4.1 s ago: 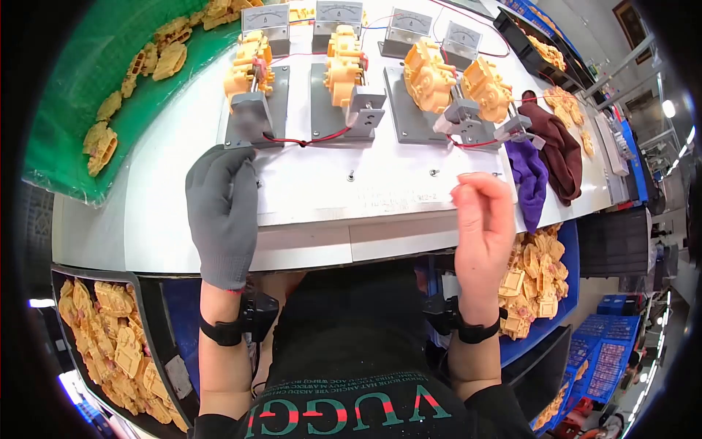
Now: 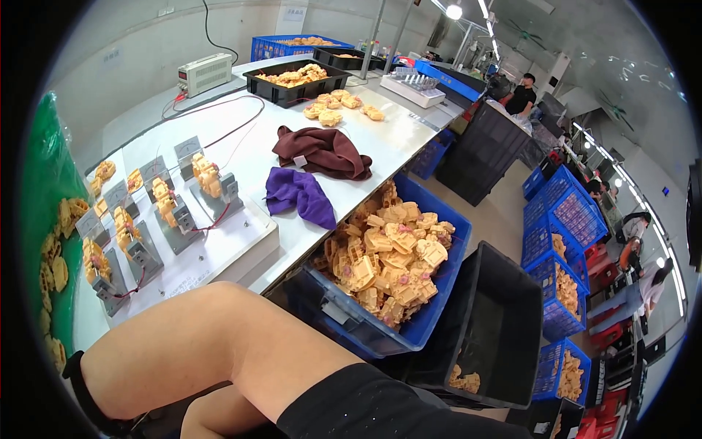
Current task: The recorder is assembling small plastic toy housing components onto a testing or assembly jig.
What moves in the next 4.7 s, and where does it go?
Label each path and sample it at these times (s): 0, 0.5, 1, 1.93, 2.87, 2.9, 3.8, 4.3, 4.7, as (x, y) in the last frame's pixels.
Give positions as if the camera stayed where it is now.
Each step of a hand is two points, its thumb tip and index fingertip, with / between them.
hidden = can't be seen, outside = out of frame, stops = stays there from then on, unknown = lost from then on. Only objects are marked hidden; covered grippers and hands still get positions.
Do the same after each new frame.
left hand: (327, 355)/(336, 347) (330, 362)/(339, 355) (329, 363)/(339, 357) (181, 371)/(183, 354) (120, 334)/(111, 317) (121, 335)/(112, 319) (145, 331)/(139, 328) stops

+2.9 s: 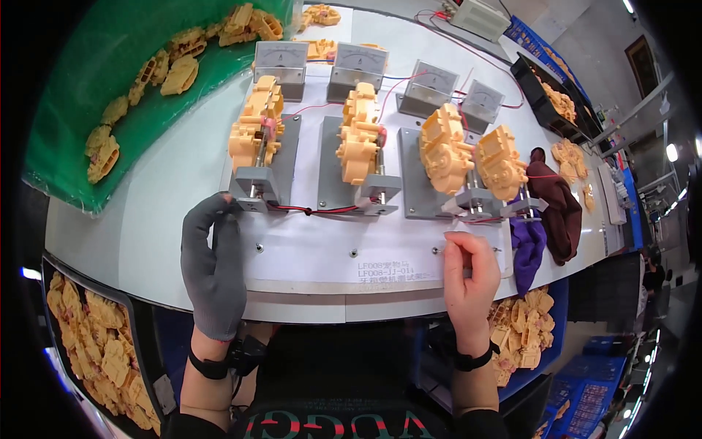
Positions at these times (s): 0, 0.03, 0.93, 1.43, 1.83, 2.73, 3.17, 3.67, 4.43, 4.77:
left hand: (223, 228)/(225, 200) (224, 230)/(226, 203) (268, 251)/(262, 243) (268, 251)/(262, 243) (261, 250)/(256, 243) (256, 249)/(252, 242) (265, 250)/(260, 241) (276, 260)/(267, 240) stops
right hand: (451, 245)/(451, 239) (449, 244)/(450, 238) (421, 266)/(425, 259) (355, 254)/(360, 248) (352, 251)/(359, 246) (349, 250)/(358, 246) (370, 253)/(367, 241) (385, 250)/(375, 234) (370, 258)/(371, 245) (369, 258)/(370, 245)

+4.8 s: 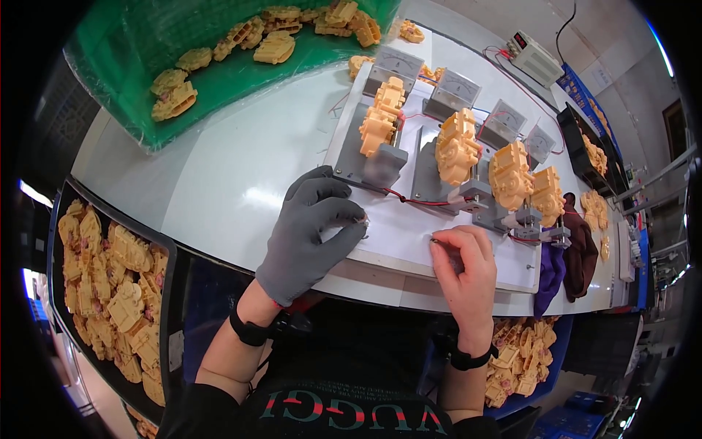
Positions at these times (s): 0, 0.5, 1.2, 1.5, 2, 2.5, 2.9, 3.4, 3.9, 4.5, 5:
left hand: (357, 231)/(358, 218) (354, 229)/(355, 218) (344, 229)/(346, 216) (341, 227)/(343, 215) (341, 226)/(344, 215) (351, 221)/(353, 213) (346, 221)/(347, 213) (337, 226)/(339, 218) (338, 226)/(339, 219) (349, 228)/(352, 217) (352, 226)/(353, 216)
right hand: (435, 250)/(440, 239) (452, 257)/(458, 245) (489, 257)/(492, 253) (506, 260)/(507, 254) (531, 268)/(531, 264) (488, 258)/(492, 251) (458, 247)/(464, 242) (444, 244)/(449, 237) (445, 240)/(449, 237) (452, 243)/(456, 238) (450, 242)/(455, 238)

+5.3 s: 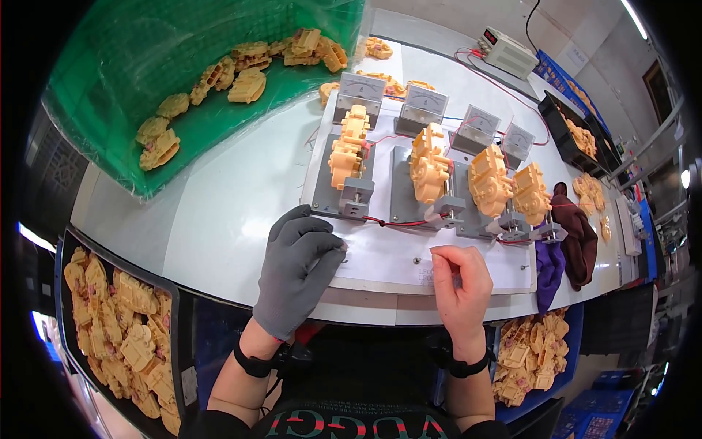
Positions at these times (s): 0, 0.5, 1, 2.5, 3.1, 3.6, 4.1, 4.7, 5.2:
yellow plastic gearbox housing: (349, 147) (349, 147) (349, 147) (321, 111) hidden hidden hidden hidden hidden
left hand: (336, 255)/(336, 246) (337, 249)/(336, 242) (336, 249)/(336, 243) (302, 106)/(319, 68) (424, 363)/(451, 303) (226, 137)/(219, 125) (295, 222)/(305, 184) (306, 215)/(312, 187) (308, 218)/(310, 183)
right hand: (434, 257)/(437, 252) (434, 257)/(438, 252) (435, 257)/(438, 252) (358, 256)/(423, 175) (557, 348)/(568, 337) (539, 327)/(540, 324) (402, 256)/(408, 256) (396, 246)/(405, 251) unknown

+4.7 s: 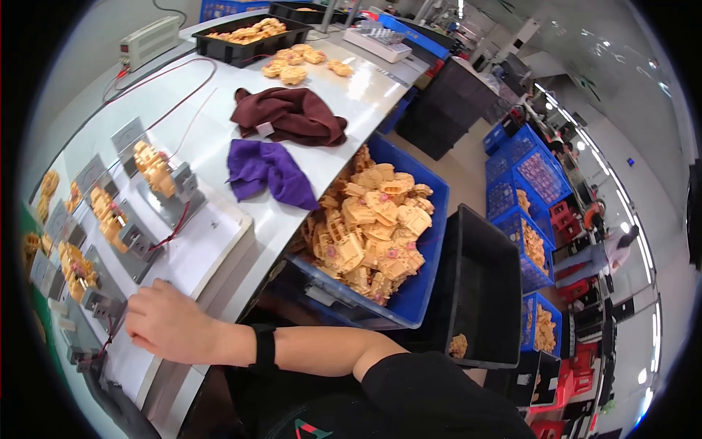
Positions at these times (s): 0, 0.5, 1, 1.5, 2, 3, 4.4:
left hand: (104, 387)/(89, 368) (106, 388)/(85, 368) (104, 390)/(83, 368) (124, 397)/(96, 374) (123, 395)/(93, 372) (123, 394)/(93, 371) (117, 396)/(92, 373)

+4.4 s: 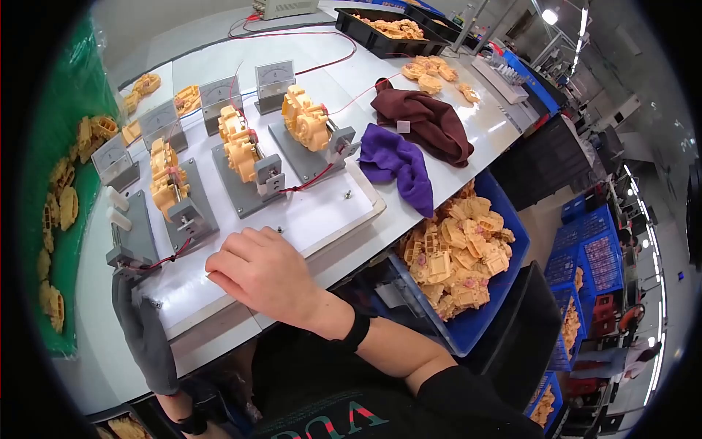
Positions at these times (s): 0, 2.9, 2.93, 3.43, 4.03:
left hand: (141, 307)/(124, 273) (171, 344)/(166, 329) (172, 344)/(167, 328) (153, 345)/(149, 326) (153, 344)/(150, 326)
right hand: (215, 274)/(218, 269) (291, 236)/(292, 229) (292, 236)/(294, 228) (278, 238)/(279, 229) (277, 239)/(278, 230)

